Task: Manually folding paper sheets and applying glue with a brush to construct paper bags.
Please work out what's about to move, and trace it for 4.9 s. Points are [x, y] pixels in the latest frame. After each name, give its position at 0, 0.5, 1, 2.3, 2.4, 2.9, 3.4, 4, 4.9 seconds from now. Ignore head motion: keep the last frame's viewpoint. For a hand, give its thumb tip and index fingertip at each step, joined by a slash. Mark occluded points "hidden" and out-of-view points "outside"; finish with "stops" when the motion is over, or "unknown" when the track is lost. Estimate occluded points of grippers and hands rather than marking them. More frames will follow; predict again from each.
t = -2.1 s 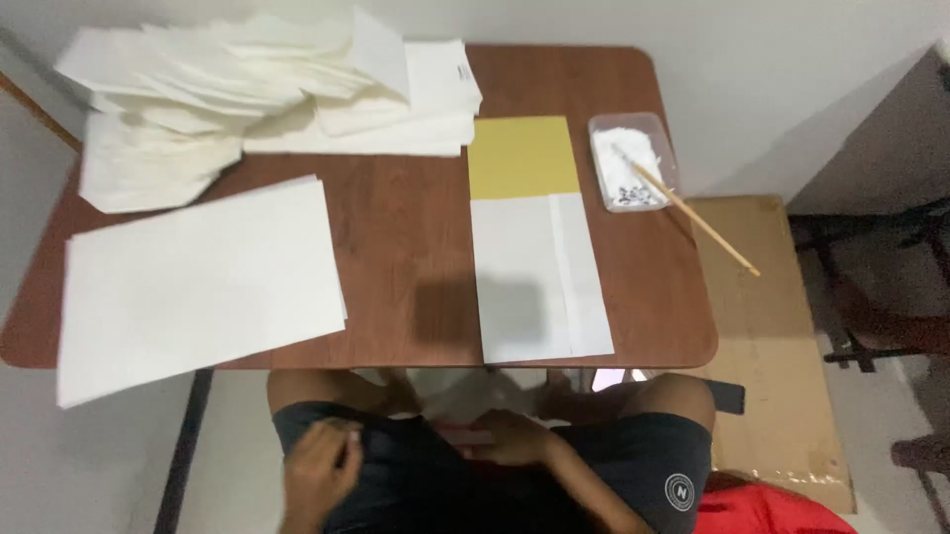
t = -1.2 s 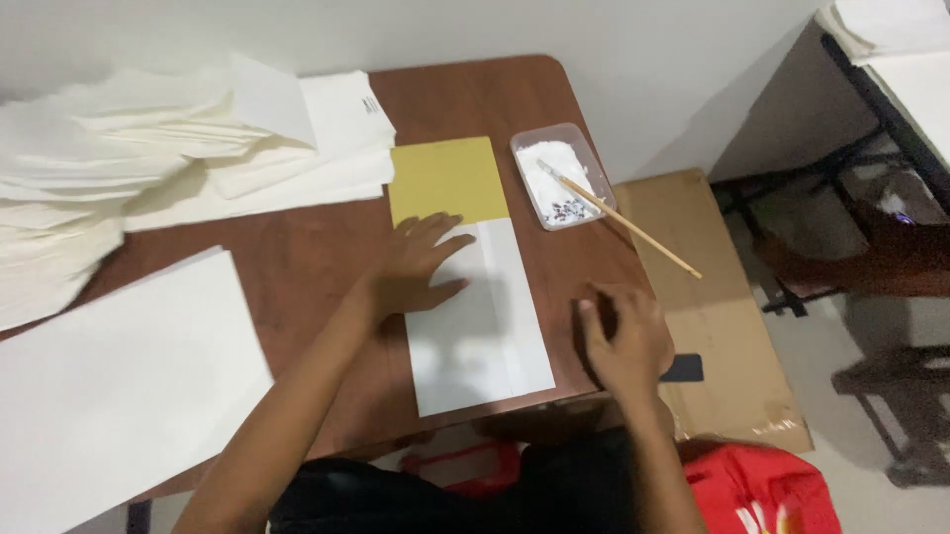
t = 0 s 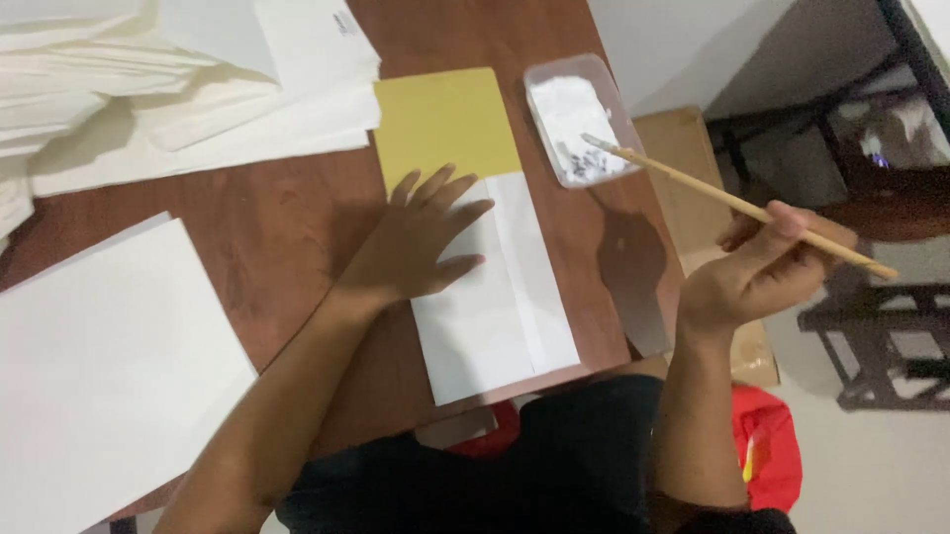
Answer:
wooden glue brush: [738, 205] [749, 394] [738, 446] [665, 193] stops
left hand: [488, 263]/[488, 206] [521, 303]/[535, 272] [538, 349]/[542, 289] [487, 270]/[498, 206] [487, 269]/[498, 206] [491, 268]/[496, 211] [490, 265]/[478, 243] [505, 341]/[513, 309] [512, 283]/[518, 272]
right hand: [800, 215]/[785, 229] [936, 520]/[895, 463] outside/[860, 533] [720, 223]/[708, 215] [713, 229]/[696, 220] [574, 360]/[584, 322] [564, 380]/[549, 369] [566, 365]/[569, 348] [592, 325]/[602, 330]

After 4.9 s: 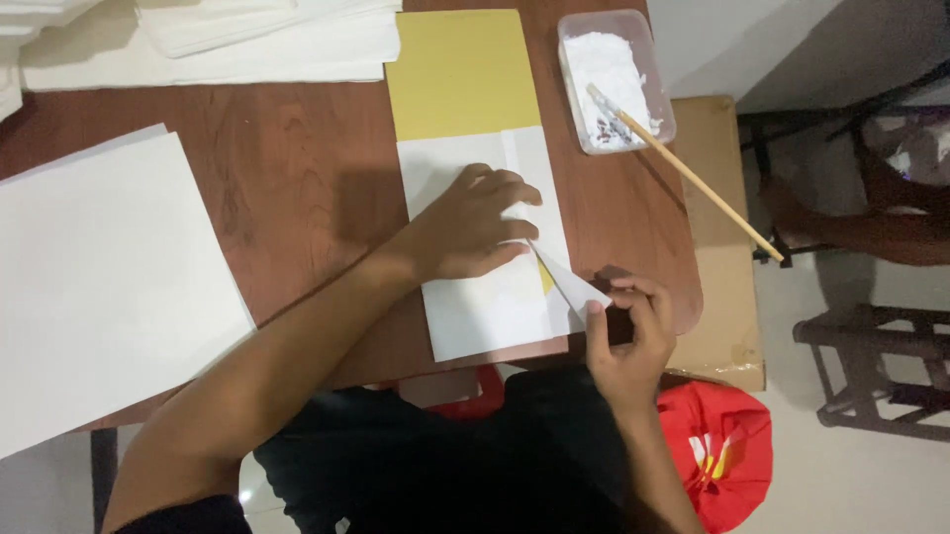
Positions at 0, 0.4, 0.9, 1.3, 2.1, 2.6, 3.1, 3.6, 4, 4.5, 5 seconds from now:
wooden glue brush: [684, 172] [684, 172] [754, 191] [678, 404] [626, 352] [638, 359] [653, 371] [664, 400] [665, 408] [672, 424] [636, 369]
left hand: [518, 246]/[526, 236] [530, 245]/[529, 237] [527, 234]/[521, 223] [525, 218]/[519, 220] stops
right hand: [596, 298]/[606, 304] [708, 226]/[681, 227] [796, 216]/[776, 205] [758, 437]/[743, 441] [630, 377]/[636, 355] [647, 381]/[639, 351] [661, 382]/[647, 367] [670, 409]/[650, 400] [677, 426]/[650, 408] [687, 432]/[651, 419] [643, 392]/[635, 368]

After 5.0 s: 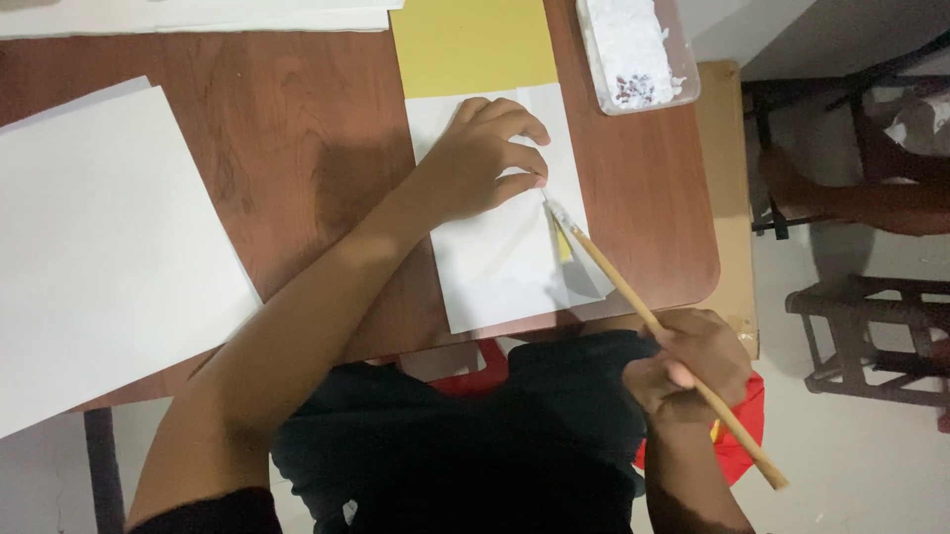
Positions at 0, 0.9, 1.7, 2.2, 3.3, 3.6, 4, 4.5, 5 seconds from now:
wooden glue brush: [665, 343] [673, 397] [677, 424] [820, 249] [701, 106] stops
left hand: [540, 179]/[536, 186] [536, 174]/[532, 181] [536, 172]/[532, 179] [545, 190]/[528, 181] [532, 210]/[531, 184] [535, 212]/[534, 183] [530, 188]/[527, 185] [536, 183]/[531, 185] [540, 186]/[528, 195]
right hand: [679, 366]/[663, 342] [695, 410]/[664, 388] [737, 478]/[706, 440] [889, 320]/[859, 287] [714, 145]/[690, 128] [699, 170]/[687, 144] [567, 296]/[552, 237] [554, 363]/[557, 298] [530, 353]/[548, 273]

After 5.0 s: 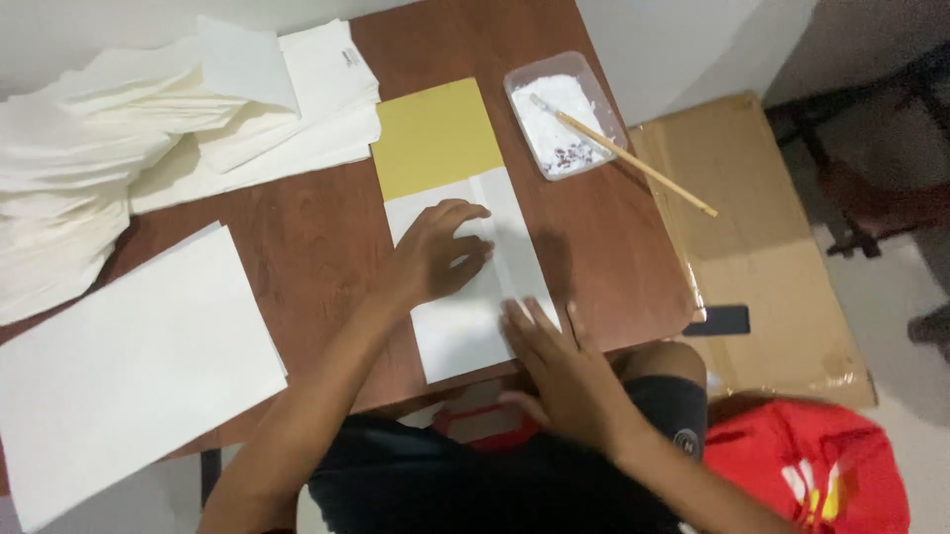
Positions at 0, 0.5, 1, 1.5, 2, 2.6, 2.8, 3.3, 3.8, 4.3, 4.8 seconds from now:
white folded paper bag: [469, 273] [473, 276] [468, 287] [458, 290] [467, 282] [462, 282] [463, 292] [465, 300] [463, 309] stops
yellow cardboard template: [435, 138] [435, 138] [436, 148] [447, 172] [441, 170] [447, 163] [443, 168] [446, 174] [441, 174] [436, 176] [433, 182]
left hand: [486, 250]/[481, 257] [486, 348]/[479, 288] [465, 390]/[463, 358] [449, 371]/[458, 349] [448, 356]/[499, 317] [449, 336]/[478, 299] [451, 342]/[478, 302] [471, 366]/[475, 312] [450, 339]/[474, 329] [458, 319]/[485, 311] [473, 316]/[478, 317]
right hand: [500, 396]/[501, 321] [555, 425]/[543, 392] [547, 275]/[553, 229] [521, 372]/[524, 345] [510, 386]/[519, 355] [512, 358]/[515, 319] [518, 356]/[512, 312] [514, 352]/[509, 327] [522, 355]/[501, 317] [514, 336]/[493, 303] [514, 348]/[497, 319]

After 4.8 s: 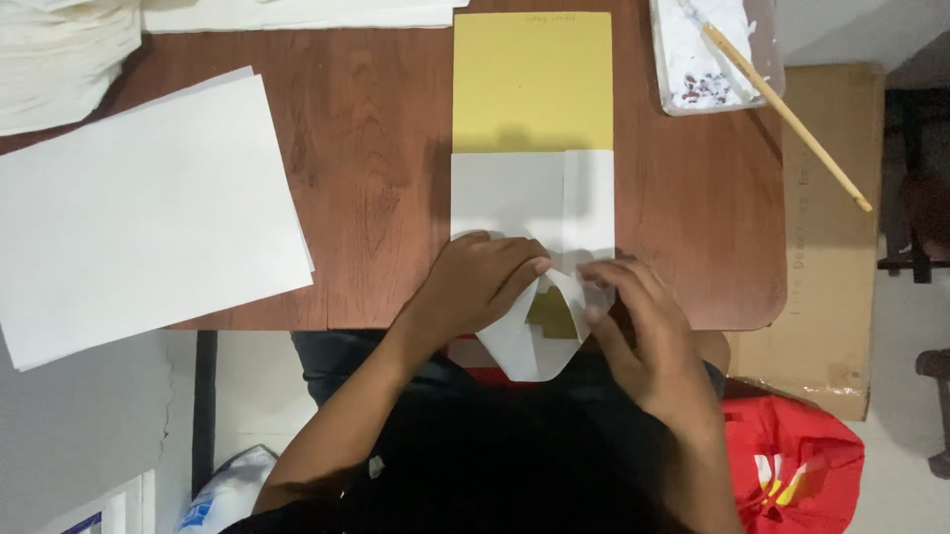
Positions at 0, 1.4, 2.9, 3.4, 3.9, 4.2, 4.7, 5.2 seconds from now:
white folded paper bag: [533, 257] [539, 257] [534, 232] [539, 207] [538, 206] stops
yellow cardboard template: [533, 82] [534, 80] [534, 91] [538, 96] [537, 39] stops
left hand: [547, 261]/[546, 262] [551, 251]/[558, 258] [541, 317]/[537, 212] [549, 312]/[539, 185] [548, 333]/[534, 178] [542, 330]/[533, 177] [512, 278]/[543, 177] [508, 229]/[534, 181]
right hand: [587, 310]/[576, 272] [574, 270]/[572, 273] [549, 214]/[566, 214] [545, 295]/[545, 228] [532, 336]/[552, 208] [531, 290]/[554, 197] [538, 304]/[550, 220] [613, 297]/[619, 236]

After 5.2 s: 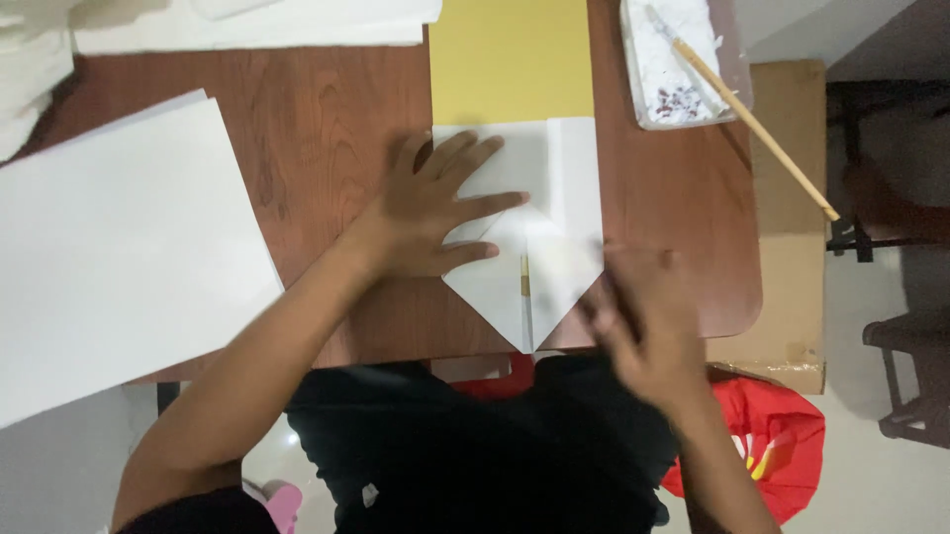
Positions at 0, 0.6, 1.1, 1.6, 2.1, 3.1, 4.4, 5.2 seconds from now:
wooden glue brush: [741, 111] [792, 89] [904, 9] [898, 69] [697, 76] [690, 114] [704, 97] [703, 100]
left hand: [496, 249]/[520, 199] [495, 252]/[516, 198] [497, 237]/[523, 197] [495, 232]/[525, 196] [489, 245]/[517, 191] [487, 237]/[510, 178] [487, 233]/[519, 194] [485, 237]/[519, 195]
right hand: [607, 313]/[609, 252] [829, 127]/[832, 89] outside/[894, 3] outside/[937, 74] [756, 37]/[708, 63] [749, 85]/[724, 94] [761, 61]/[723, 79] [762, 71]/[727, 74]

